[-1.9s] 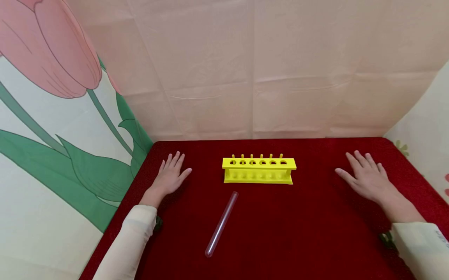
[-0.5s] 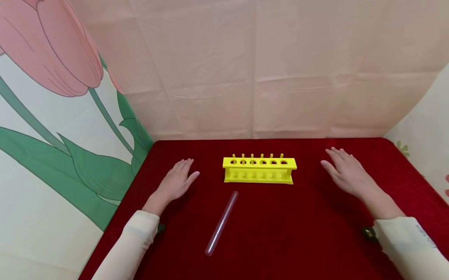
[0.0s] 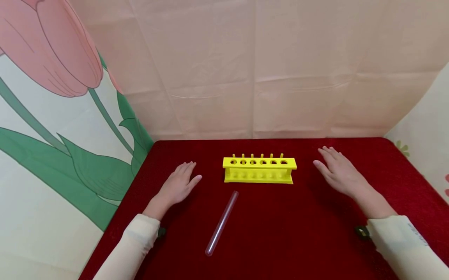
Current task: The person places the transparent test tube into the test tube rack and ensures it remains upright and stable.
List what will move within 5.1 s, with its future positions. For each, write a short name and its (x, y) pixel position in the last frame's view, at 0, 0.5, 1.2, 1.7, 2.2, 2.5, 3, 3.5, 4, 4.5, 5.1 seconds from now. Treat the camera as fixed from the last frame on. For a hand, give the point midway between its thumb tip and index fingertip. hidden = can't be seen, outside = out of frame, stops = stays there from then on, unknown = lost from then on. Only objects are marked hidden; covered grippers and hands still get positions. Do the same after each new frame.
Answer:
right hand: (326, 156) (319, 155) (309, 156) (302, 157) unknown

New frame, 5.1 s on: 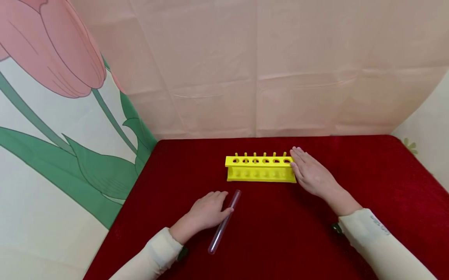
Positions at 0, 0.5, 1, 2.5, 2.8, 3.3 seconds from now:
transparent test tube: (224, 222) (224, 222) (225, 221) (223, 216) (223, 210) (221, 194)
left hand: (238, 201) (239, 209) (240, 213) (239, 208) (239, 200) (234, 188)

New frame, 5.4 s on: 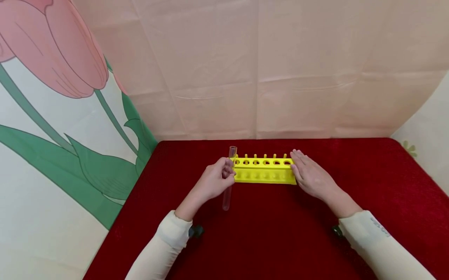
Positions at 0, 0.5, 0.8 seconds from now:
transparent test tube: (229, 178) (233, 173) (235, 171)

